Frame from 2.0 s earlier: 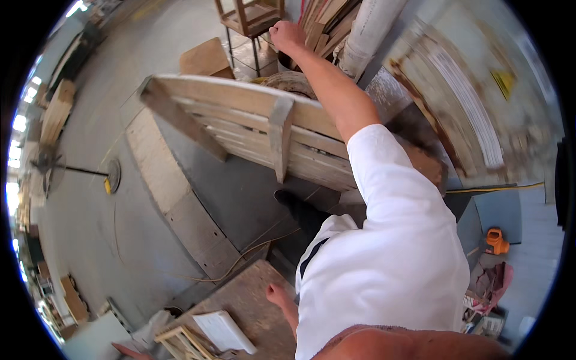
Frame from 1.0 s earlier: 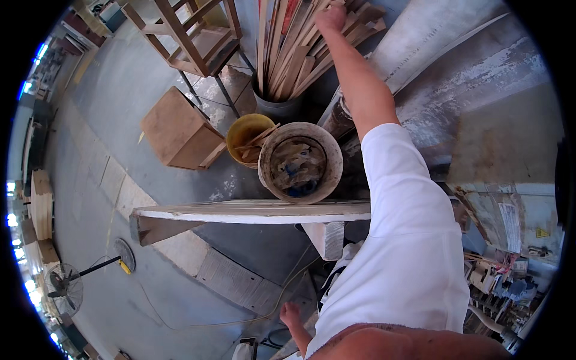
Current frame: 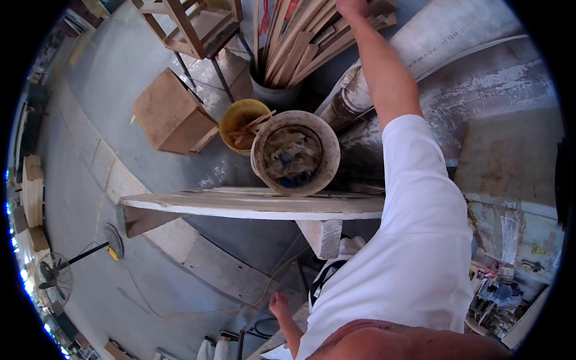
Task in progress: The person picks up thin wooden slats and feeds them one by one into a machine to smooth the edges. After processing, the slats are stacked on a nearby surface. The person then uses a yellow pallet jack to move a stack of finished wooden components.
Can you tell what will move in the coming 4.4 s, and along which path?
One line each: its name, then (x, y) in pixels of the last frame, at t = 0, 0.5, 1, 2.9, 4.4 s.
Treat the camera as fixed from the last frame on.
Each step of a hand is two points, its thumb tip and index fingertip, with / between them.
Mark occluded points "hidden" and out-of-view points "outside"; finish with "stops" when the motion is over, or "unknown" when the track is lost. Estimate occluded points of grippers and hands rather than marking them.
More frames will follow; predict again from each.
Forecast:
left hand: (276, 292)/(279, 294) (275, 288)/(279, 289) (276, 286)/(280, 288) (337, 308)/(336, 304) outside

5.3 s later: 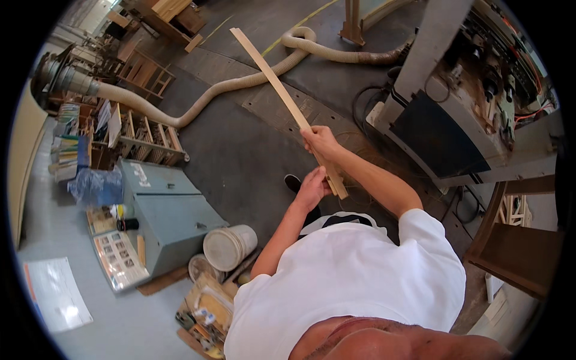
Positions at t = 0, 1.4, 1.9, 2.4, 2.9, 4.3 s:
thin flat wooden strip: (290, 106) (171, 5) outside outside outside outside
long thin flat wooden strip: (292, 104) outside outside outside outside outside
left hand: (322, 166)/(336, 168) (184, 15)/(187, 18) (176, 5)/(176, 7) (169, 1)/(169, 4) (166, 7)/(167, 9) outside
right hand: (302, 128)/(304, 137) outside outside outside outside outside

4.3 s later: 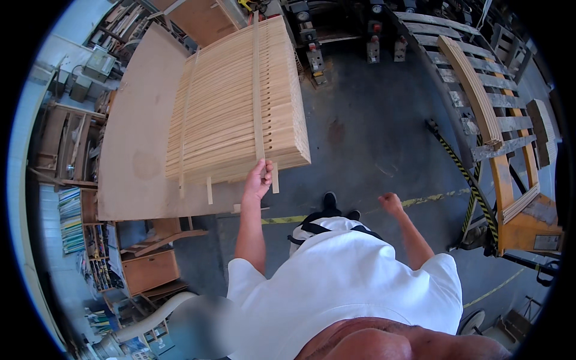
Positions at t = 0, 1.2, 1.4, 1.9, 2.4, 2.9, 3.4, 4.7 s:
long thin flat wooden strip: (257, 94) (244, 80) stops
curved wooden slat: hidden outside outside outside outside outside outside (334, 50)
curved wooden slat: hidden (478, 90) (475, 87) (463, 60) outside outside outside outside
left hand: (260, 158)/(269, 162) (326, 134)/(327, 140) (345, 98)/(344, 103) (354, 34)/(352, 36) outside outside (328, 16)/(322, 18) (345, 69)/(344, 73)
right hand: (378, 198)/(382, 198) (463, 90)/(466, 86) (465, 93)/(466, 89) (468, 73)/(469, 68) outside/(406, 3) outside outside outside

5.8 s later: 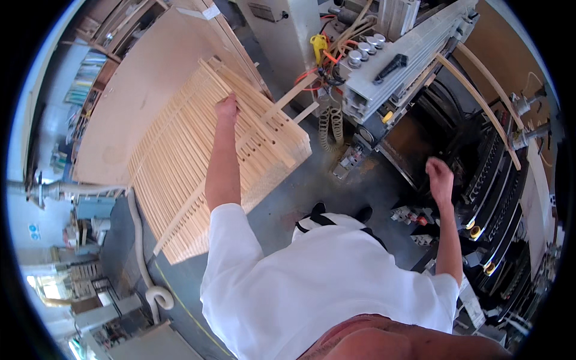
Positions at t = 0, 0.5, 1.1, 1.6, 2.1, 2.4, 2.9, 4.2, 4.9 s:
curved wooden slat: (243, 110) (259, 92) hidden hidden hidden hidden hidden hidden hidden
curved wooden slat: (486, 106) (486, 106) (486, 106) (486, 106) (486, 106) (486, 106) (480, 131) (323, 210) (223, 212)
curved wooden slat: hidden hidden outside outside outside outside (491, 271) (484, 108) (484, 106)
left hand: (234, 91)/(236, 95) (252, 81)/(249, 86) (290, 92)/(293, 90) (410, 215)/(412, 213) (457, 146)/(457, 144) (470, 111)/(472, 99) (474, 136)/(476, 129) (310, 236)/(309, 224) (232, 245)/(234, 238)
right hand: (430, 165)/(430, 161) (406, 230)/(409, 226) (409, 308)/(415, 309) (356, 356)/(360, 359) (354, 359)/outside (353, 359)/outside (470, 297)/(482, 289) (480, 105)/(479, 102) (479, 99)/(481, 94)

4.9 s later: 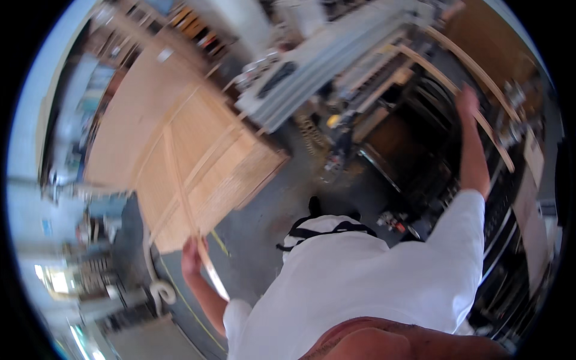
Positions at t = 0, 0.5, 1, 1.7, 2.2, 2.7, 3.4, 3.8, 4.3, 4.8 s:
curved wooden slat: (187, 211) (202, 147) (225, 112) hidden hidden hidden hidden hidden hidden hidden
curved wooden slat: (464, 97) (458, 92) (458, 92) (458, 92) (458, 92) (458, 92) (395, 167) (341, 182) (293, 195) (256, 211)
curved wooden slat: hidden hidden hidden outside outside (402, 341) (472, 140) (453, 93) (450, 84) (451, 84)
left hand: (194, 239)/(199, 234) (198, 130)/(202, 138) (220, 99)/(220, 106) (305, 184)/(311, 179) (382, 199)/(386, 194) (441, 100)/(444, 84) (405, 187)/(412, 178) (323, 191)/(327, 176) (286, 207)/(286, 200) (246, 234)/(245, 223)
right hand: (460, 90)/(463, 84) (395, 138)/(394, 132) (382, 219)/(385, 216) (363, 331)/(370, 333) (342, 356)/(343, 357) (389, 343)/(400, 341) (463, 137)/(461, 123) (439, 83)/(438, 74) (434, 75)/(435, 72) (436, 71)/(436, 70)

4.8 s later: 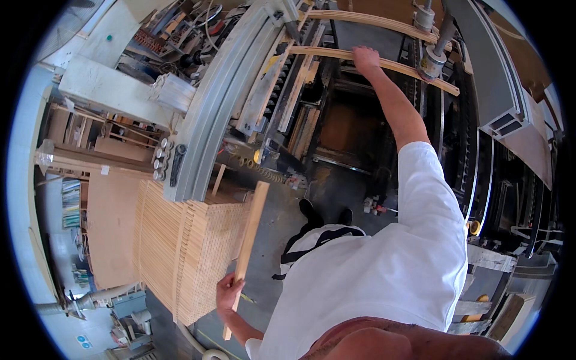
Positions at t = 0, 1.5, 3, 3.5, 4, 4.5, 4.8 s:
curved wooden slat: (243, 261) (179, 192) hidden hidden hidden hidden hidden
curved wooden slat: (375, 61) (362, 70) (362, 70) (359, 58) (328, 177) (285, 211) (267, 227)
curved wooden slat: hidden hidden (411, 349) (435, 284) (394, 96) (363, 58) (358, 57)
left hand: (243, 282)/(239, 273) (190, 198)/(177, 191) (347, 112)/(345, 96) (358, 69)/(355, 56) (355, 198)/(356, 186) (291, 226)/(293, 213) (267, 243)/(265, 232)
right hand: (357, 55)/(357, 54) (348, 231)/(350, 224) (403, 355)/(412, 352) (429, 289)/(443, 273) (394, 102)/(383, 84) (358, 58)/(359, 55) (353, 56)/(356, 55)

